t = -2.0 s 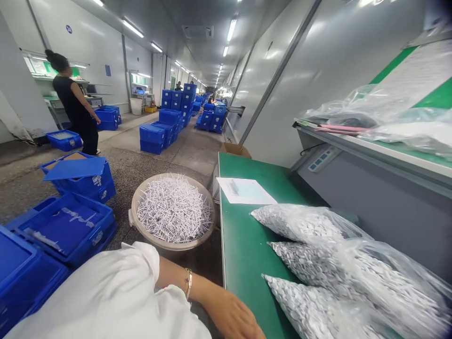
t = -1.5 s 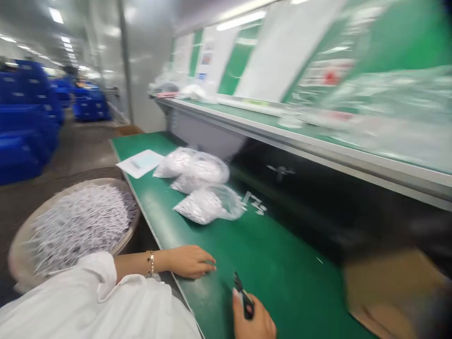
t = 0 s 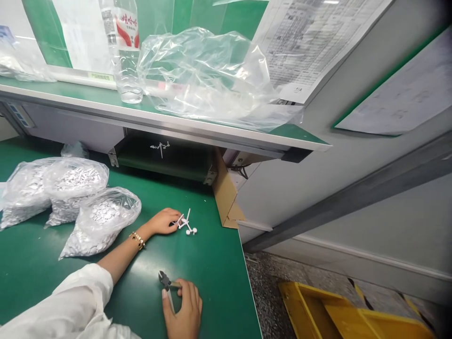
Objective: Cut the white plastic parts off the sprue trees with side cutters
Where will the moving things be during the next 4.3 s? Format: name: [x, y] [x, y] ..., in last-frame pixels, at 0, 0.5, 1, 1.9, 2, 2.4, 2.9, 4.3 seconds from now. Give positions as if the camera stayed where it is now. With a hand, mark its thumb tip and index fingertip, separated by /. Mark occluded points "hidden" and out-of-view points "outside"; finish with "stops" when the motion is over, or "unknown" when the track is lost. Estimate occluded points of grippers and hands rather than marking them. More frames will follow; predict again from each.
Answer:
side cutters: [169, 287] [175, 287] [174, 286] [156, 288] [157, 290] [156, 290] [154, 290] [148, 295]
white plastic sprue tree: [183, 221] [157, 251] stops
white plastic sprue tree: [190, 228] [168, 264] stops
white plastic sprue tree: [160, 148] [160, 148] [157, 147] [150, 257] [151, 263] [156, 270] [155, 272] [154, 278]
left hand: [178, 222]/[182, 223] [163, 191]/[165, 187] [151, 149]/[151, 150] [139, 269]/[147, 268] [140, 273]/[147, 274] [143, 279]/[151, 280] [141, 280]/[148, 283] [136, 285]/[138, 291]
right hand: [166, 288]/[174, 282] [174, 290]/[181, 284] [171, 289]/[179, 281] [159, 295]/[168, 286] [158, 296]/[167, 287] [157, 297]/[166, 287] [156, 297]/[164, 285] [149, 303]/[156, 295]

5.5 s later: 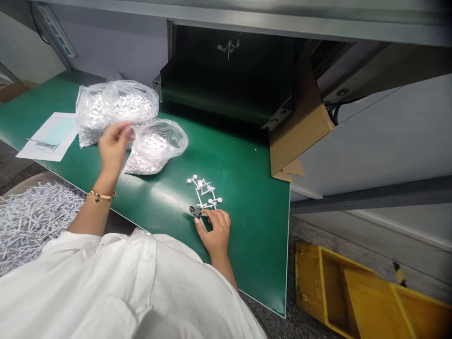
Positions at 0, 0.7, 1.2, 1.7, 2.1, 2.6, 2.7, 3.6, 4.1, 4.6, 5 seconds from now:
side cutters: [198, 214] [226, 218] [218, 212] [208, 207] [209, 214] [209, 215] [209, 215] [205, 213] [201, 209] [201, 208] [207, 209]
white plastic sprue tree: [200, 185] [200, 185] [198, 185] [205, 200] [212, 215] [212, 216] [212, 216] [210, 217] [204, 233] stops
left hand: [128, 127]/[130, 124] [186, 179]/[188, 172] [186, 178]/[186, 176] [192, 189]/[192, 185] [199, 203]/[195, 201] [199, 203]/[194, 202] [199, 204]/[194, 202] [195, 205]/[192, 203] [190, 194]/[187, 193] [135, 104]/[126, 92] [182, 240]/[189, 240]
right hand: [197, 217]/[200, 213] [221, 218]/[222, 213] [216, 214]/[218, 211] [211, 211]/[215, 208] [204, 214]/[208, 208] [203, 214]/[206, 207] [203, 214]/[206, 207] [202, 215]/[204, 210] [202, 214]/[205, 213] [202, 214]/[204, 213] [205, 212]/[207, 212]

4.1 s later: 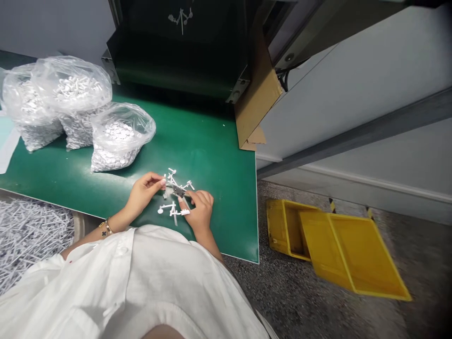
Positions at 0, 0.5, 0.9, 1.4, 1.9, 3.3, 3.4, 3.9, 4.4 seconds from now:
white plastic sprue tree: [173, 211] [173, 211] [173, 211] [185, 231] [164, 174] [163, 180] [158, 178] [156, 171] [156, 171]
left hand: [166, 180]/[163, 181] [83, 90]/[67, 76] [166, 226]/[173, 225] [172, 226]/[176, 228] [165, 185]/[165, 182] [169, 191]/[169, 189] [169, 191]/[169, 189] [142, 161]/[139, 158] [171, 184]/[169, 183]

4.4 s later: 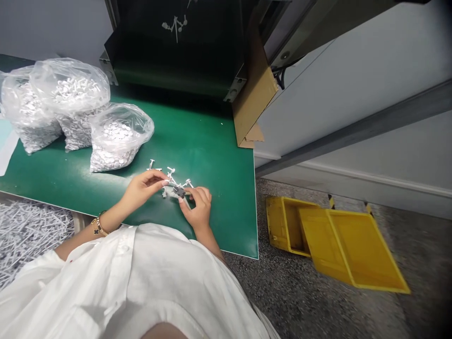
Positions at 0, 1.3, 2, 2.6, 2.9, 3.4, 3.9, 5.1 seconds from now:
side cutters: [182, 193] [179, 199] [180, 195] [178, 195] [179, 191] [177, 194] [177, 194] [172, 197]
white plastic sprue tree: [153, 167] [153, 167] [155, 170] [151, 166] [162, 171] [170, 179] [172, 179] [174, 184]
left hand: [169, 182]/[167, 181] [158, 171]/[157, 169] [161, 184]/[158, 176] [153, 179]/[154, 171] [160, 185]/[163, 182] [164, 192]/[169, 188] [164, 192]/[169, 187] [160, 194]/[163, 191]

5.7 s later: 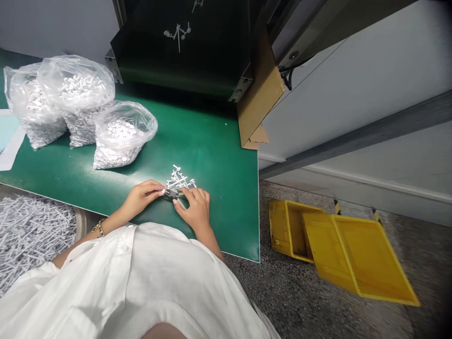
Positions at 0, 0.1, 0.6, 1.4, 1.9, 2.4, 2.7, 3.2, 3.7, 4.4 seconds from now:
side cutters: [174, 194] [174, 194] [174, 197] [205, 192] [201, 190] [195, 191] [186, 189] [178, 192] [177, 193] [174, 193]
white plastic sprue tree: [177, 183] [177, 183] [176, 183] [176, 183] [174, 184] [160, 209] stops
white plastic sprue tree: [183, 177] [183, 177] [183, 177] [183, 177] [175, 179] [161, 171] [163, 164] [180, 179] [180, 179] [175, 179]
white plastic sprue tree: [173, 185] [173, 185] [173, 185] [173, 185] [176, 190] [168, 208] stops
left hand: [162, 192]/[166, 189] [162, 193]/[166, 190] [77, 121]/[72, 112] [168, 181]/[168, 174] [161, 182]/[162, 182] [149, 167]/[149, 164] [152, 166]/[152, 168] [170, 181]/[167, 182] [169, 181]/[167, 182] [166, 184]/[163, 186]
right hand: [174, 199]/[179, 190] [174, 199]/[178, 191] [176, 202]/[178, 195] [201, 194]/[201, 191] [198, 193]/[199, 190] [193, 193]/[194, 189] [186, 192]/[189, 189] [179, 195]/[183, 189] [178, 196]/[182, 188] [175, 198]/[179, 191]

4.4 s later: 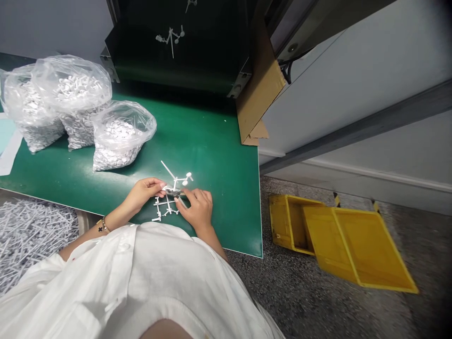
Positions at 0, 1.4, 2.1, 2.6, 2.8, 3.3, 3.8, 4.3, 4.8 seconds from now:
side cutters: [175, 193] [174, 192] [172, 198] [176, 199] [177, 198] [215, 196] [219, 195] [199, 192] [182, 189]
white plastic sprue tree: [177, 179] [195, 177] [195, 177] [195, 177] [195, 177] [195, 177] [205, 176] [182, 165] [171, 179]
left hand: [167, 184]/[164, 186] [167, 184]/[166, 185] [168, 183]/[166, 184] outside [8, 89]/[3, 82] [187, 186]/[189, 177] [206, 173]/[202, 174] [178, 168]/[177, 166] [174, 180]/[171, 178]
right hand: [177, 197]/[181, 191] [177, 197]/[180, 186] [171, 202]/[174, 193] [179, 201]/[180, 193] [179, 201]/[180, 193] [211, 199]/[209, 188] [215, 198]/[210, 191] [196, 194]/[198, 186] [184, 193]/[186, 187]

